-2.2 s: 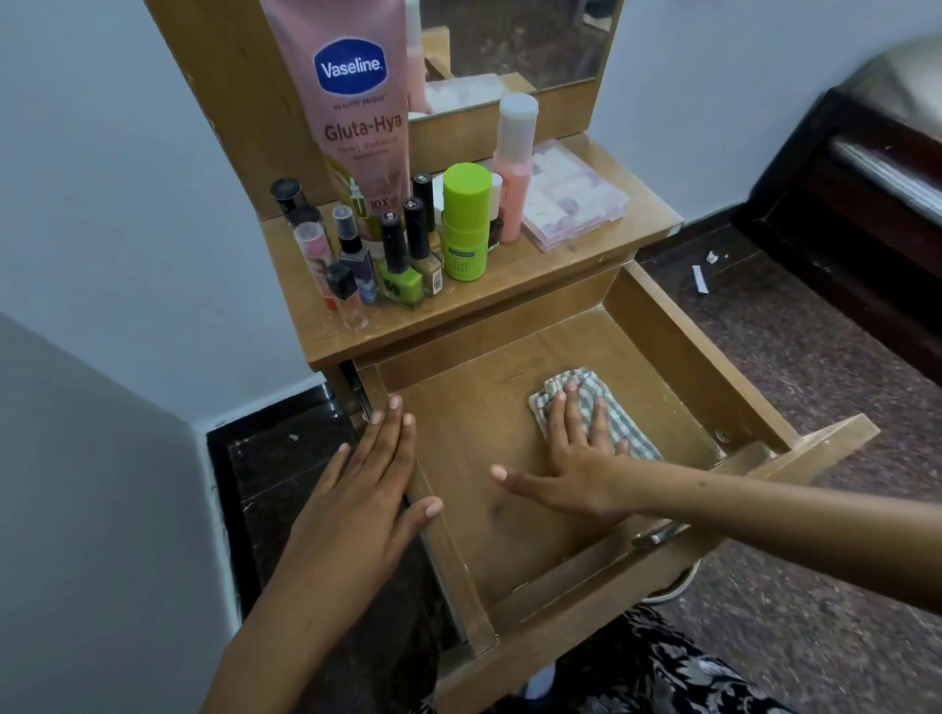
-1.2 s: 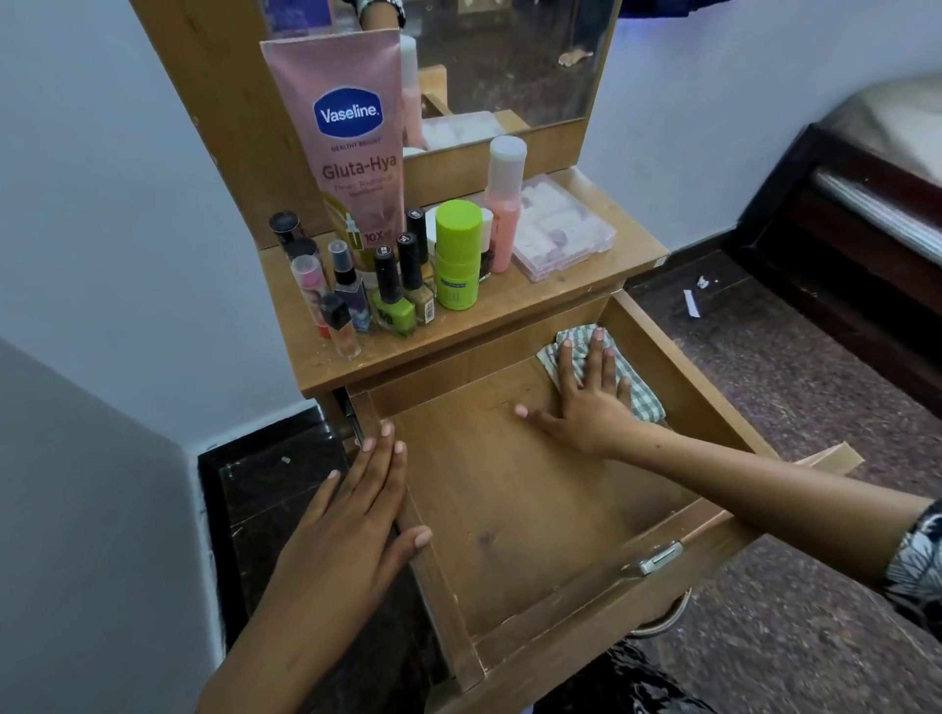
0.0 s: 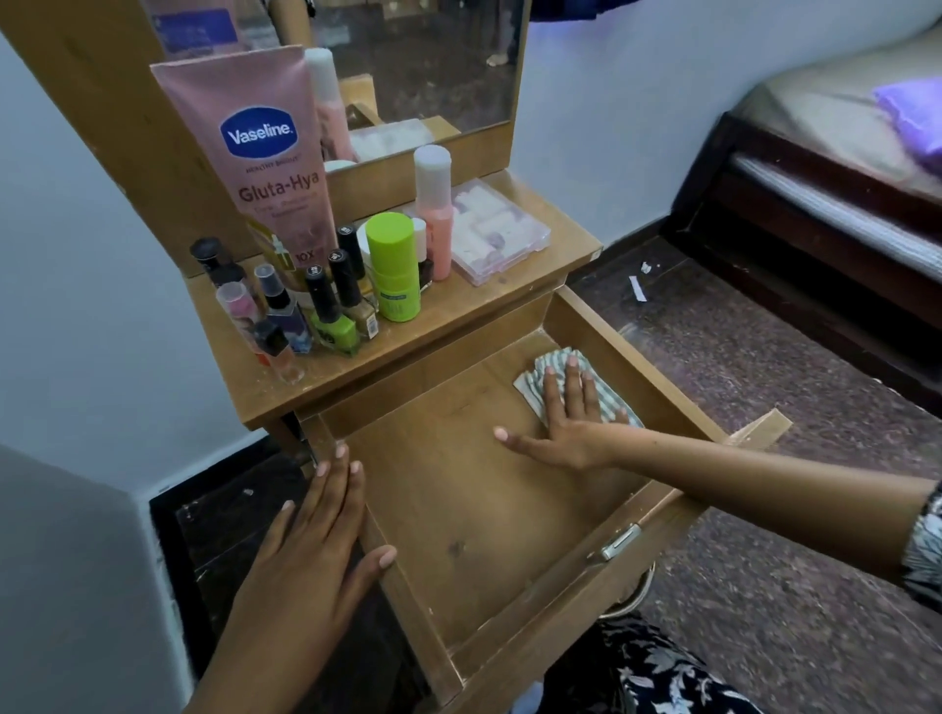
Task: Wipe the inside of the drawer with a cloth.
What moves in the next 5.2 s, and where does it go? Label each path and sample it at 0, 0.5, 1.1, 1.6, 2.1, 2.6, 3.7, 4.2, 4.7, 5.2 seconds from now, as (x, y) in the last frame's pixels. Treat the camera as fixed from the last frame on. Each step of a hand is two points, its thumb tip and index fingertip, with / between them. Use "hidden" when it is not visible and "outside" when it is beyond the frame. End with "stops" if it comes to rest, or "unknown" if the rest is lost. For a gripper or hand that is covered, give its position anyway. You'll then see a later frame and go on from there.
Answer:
green checked cloth: (577, 395) (536, 451) (591, 410) (572, 383) (556, 375) (590, 416) (537, 443) (467, 526) (462, 534) (453, 544)
right hand: (490, 426)/(543, 362) (426, 494)/(509, 421) (497, 473)/(563, 389) (476, 437)/(535, 360) (468, 426)/(523, 349) (512, 481)/(566, 392) (444, 510)/(514, 420) (475, 508)/(415, 464) (501, 539)/(470, 553) (500, 522)/(457, 564)

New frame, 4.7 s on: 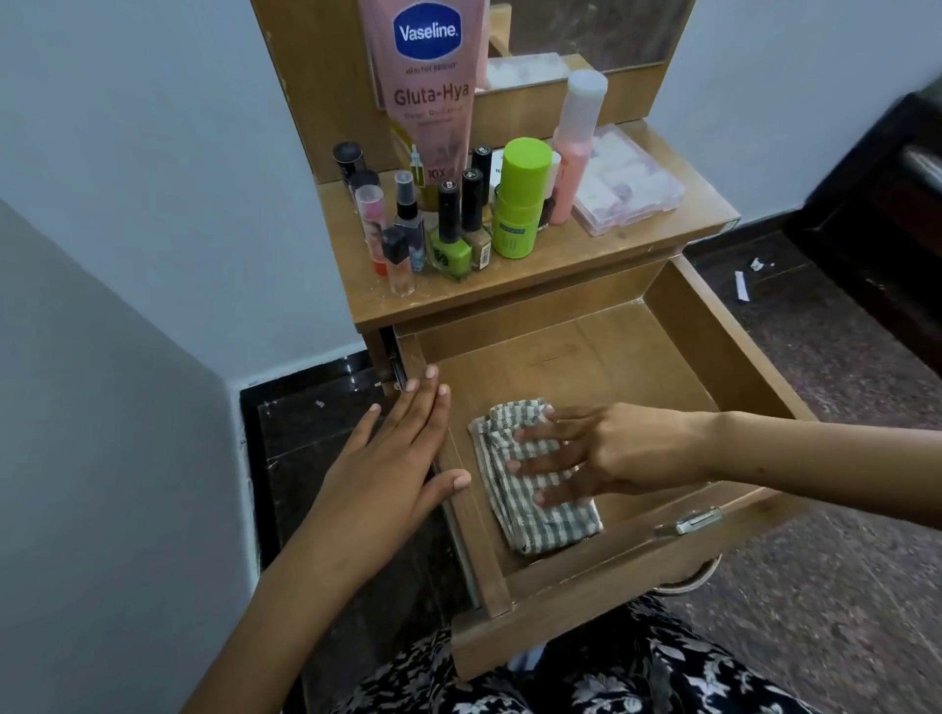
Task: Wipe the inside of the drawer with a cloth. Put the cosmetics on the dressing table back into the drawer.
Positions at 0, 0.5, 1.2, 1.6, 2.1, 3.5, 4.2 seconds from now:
green checked cloth: (533, 477) (521, 485) (720, 268) (713, 97) (692, 149) (683, 156) (683, 156)
clear pink plastic case: (623, 178) (623, 178) (623, 178) (623, 178) (623, 178) (625, 194) (705, 312)
left hand: (470, 467)/(445, 375) (467, 473)/(444, 374) (613, 356)/(612, 265) (664, 290)/(645, 197) (682, 290)/(641, 198) (590, 328)/(569, 241) (592, 351)/(587, 272)
right hand: (568, 492)/(533, 498) (567, 478)/(518, 505) (739, 232)/(729, 239) (753, 93)/(737, 83) (648, 147)/(655, 149) (612, 268)/(623, 218) (759, 352)/(732, 315)

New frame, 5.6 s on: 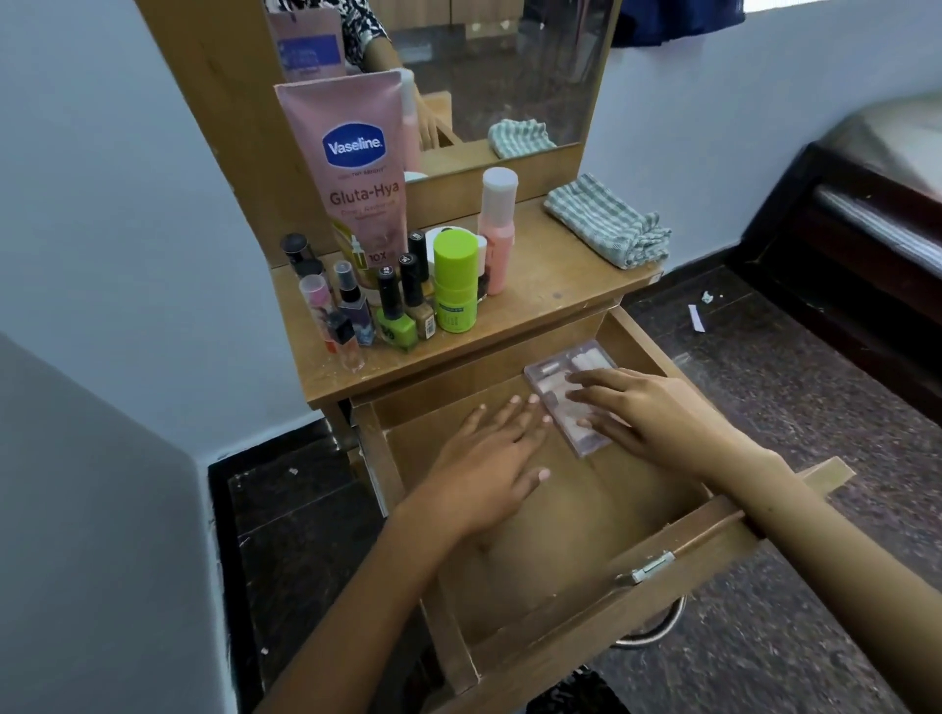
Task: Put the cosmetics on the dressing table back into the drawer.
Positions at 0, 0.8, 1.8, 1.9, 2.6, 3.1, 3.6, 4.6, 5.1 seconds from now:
clear pink plastic case: (580, 396) (560, 388) stops
green nail polish bottle: (395, 315) (395, 307) (430, 436) (424, 445) (405, 441) stops
beige nail polish bottle: (418, 305) (418, 305) (418, 305) (418, 305) (418, 305) (418, 305) (413, 318) (436, 431) (435, 434)
left hand: (549, 459)/(554, 399) (421, 509)/(406, 435) (422, 517)/(408, 440) (422, 518)/(409, 442) (424, 524)/(406, 445) (408, 490)/(405, 435) (406, 460)/(405, 425) (397, 469)/(393, 431) (406, 485)/(395, 438)
right hand: (581, 413)/(566, 392) (382, 319)/(379, 290) (421, 429)/(422, 409) (417, 435)/(418, 421) (398, 437)/(398, 413) (418, 342)/(419, 315) (409, 319)/(405, 302) (426, 432)/(417, 409) (406, 306)/(398, 261)

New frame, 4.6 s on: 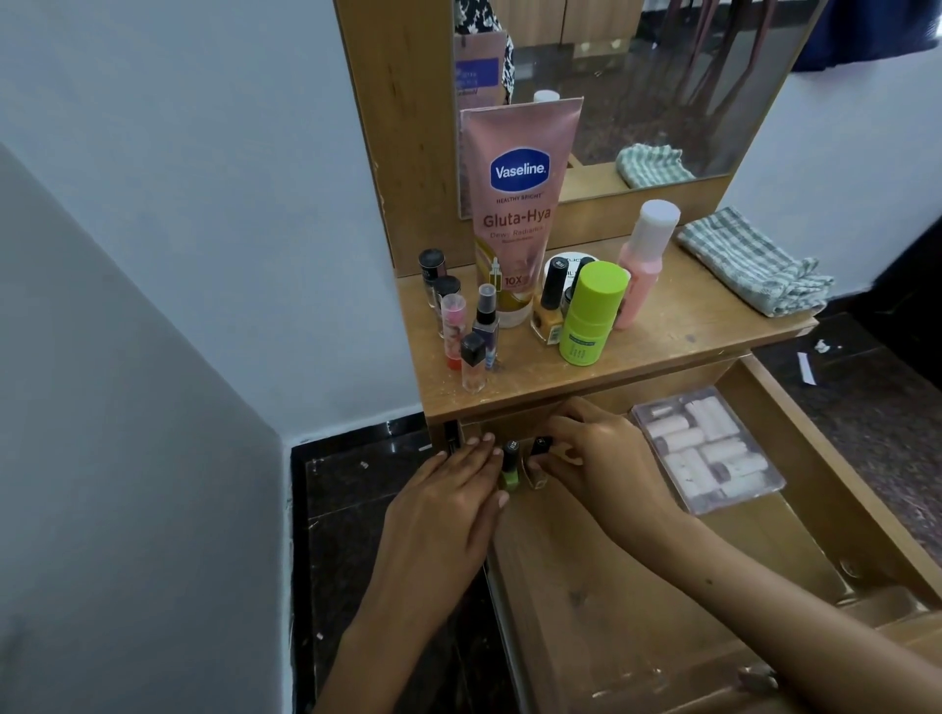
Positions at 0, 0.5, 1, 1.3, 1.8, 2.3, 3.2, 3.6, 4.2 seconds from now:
orange nail polish bottle: (549, 308) (549, 308) (548, 295) (588, 428) (577, 458) (573, 459) (565, 459) stops
left hand: (503, 497)/(500, 455) (505, 513)/(499, 463) (508, 499)/(504, 449) (503, 492)/(499, 443) (513, 490)/(512, 444) (514, 492)/(514, 444) (517, 480)/(515, 438) (502, 441)/(499, 418) (411, 265)/(426, 231)
right hand: (534, 463)/(526, 437) (543, 334)/(542, 288) (539, 326)/(532, 301) (618, 412)/(601, 388) (588, 445)/(571, 425) (581, 442)/(565, 424) (585, 445)/(571, 415) (571, 400)/(567, 392) (531, 353)/(526, 330)

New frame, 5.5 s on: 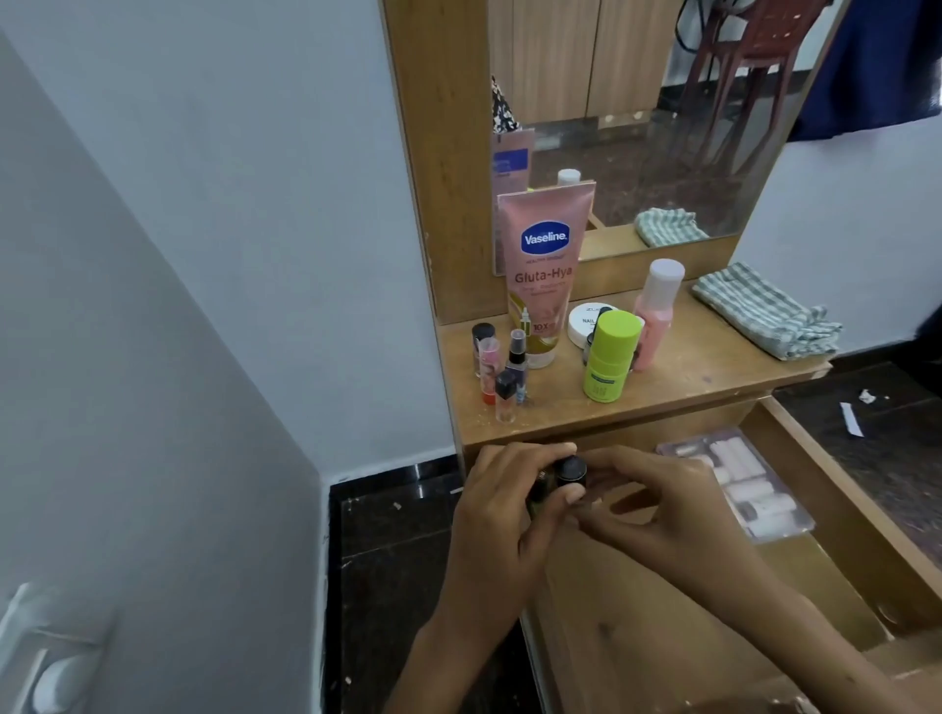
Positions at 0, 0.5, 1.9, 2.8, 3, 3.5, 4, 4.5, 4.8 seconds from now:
small bottle with wide black cap: (570, 478) (635, 480) (620, 476) stops
dark nail polish with white cap: hidden hidden (632, 341) (694, 417) (678, 462) (651, 473) stops
left hand: (576, 479)/(574, 437) (538, 468)/(542, 430) (628, 360)/(582, 322) (595, 476)/(596, 453) (565, 534)/(575, 493) (558, 534)/(570, 493) (575, 528)/(584, 486) (614, 469)/(608, 401) (609, 485)/(591, 405)
right hand: (566, 516)/(560, 470) (628, 500)/(630, 473) (660, 367)/(660, 351) (686, 414)/(702, 403) (671, 457)/(685, 450) (658, 471)/(655, 466) (663, 472)/(641, 450) (613, 359)/(600, 309) (620, 345)/(607, 314)

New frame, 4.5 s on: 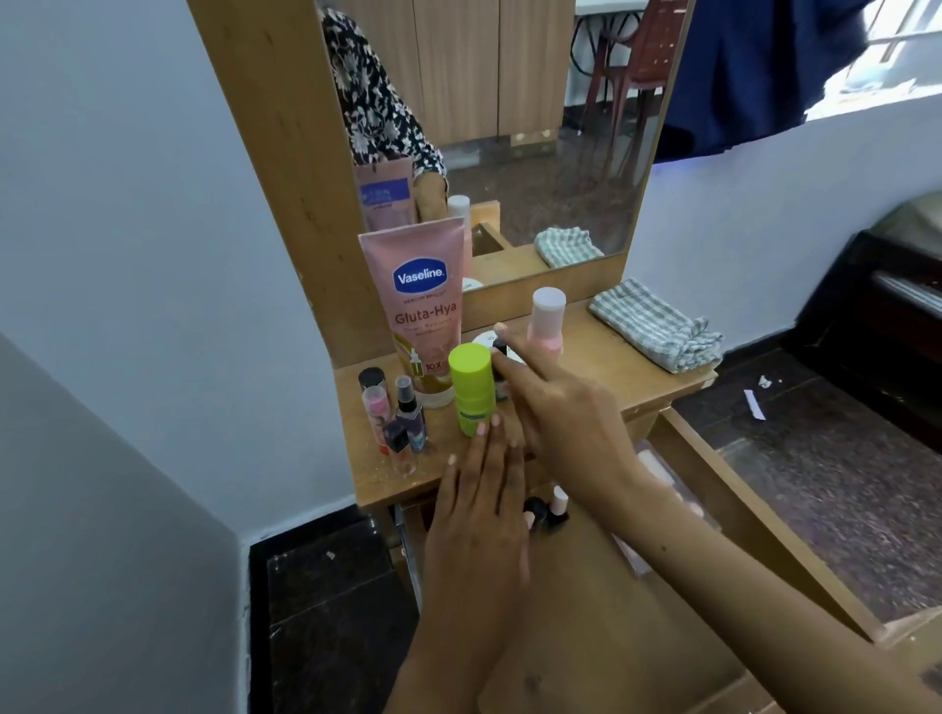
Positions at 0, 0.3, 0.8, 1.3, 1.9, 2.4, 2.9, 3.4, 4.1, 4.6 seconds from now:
grey nail polish with black cap: (500, 369) (501, 375) (537, 474) (474, 591) (466, 590) stops
small clear bottle with round black cap: (371, 381) (371, 381) (371, 381) (371, 381) (371, 381) (371, 381) (371, 381) (371, 381) (279, 496) (518, 545)
left hand: (521, 510)/(509, 439) (522, 524)/(496, 443) (479, 527)/(473, 474) (406, 598)/(413, 548) (418, 588)/(425, 537) (417, 587)/(421, 543) (361, 484)/(369, 455) (344, 400)/(363, 351) (295, 498)/(284, 467) (434, 558)/(446, 520)
right hand: (507, 395)/(490, 344) (514, 379)/(499, 347) (554, 472)/(546, 455) (485, 587)/(472, 575) (478, 590)/(455, 575) (479, 570)/(459, 552) (430, 472)/(428, 468) (428, 479)/(427, 481) (426, 530)/(428, 509) (503, 581)/(507, 544)

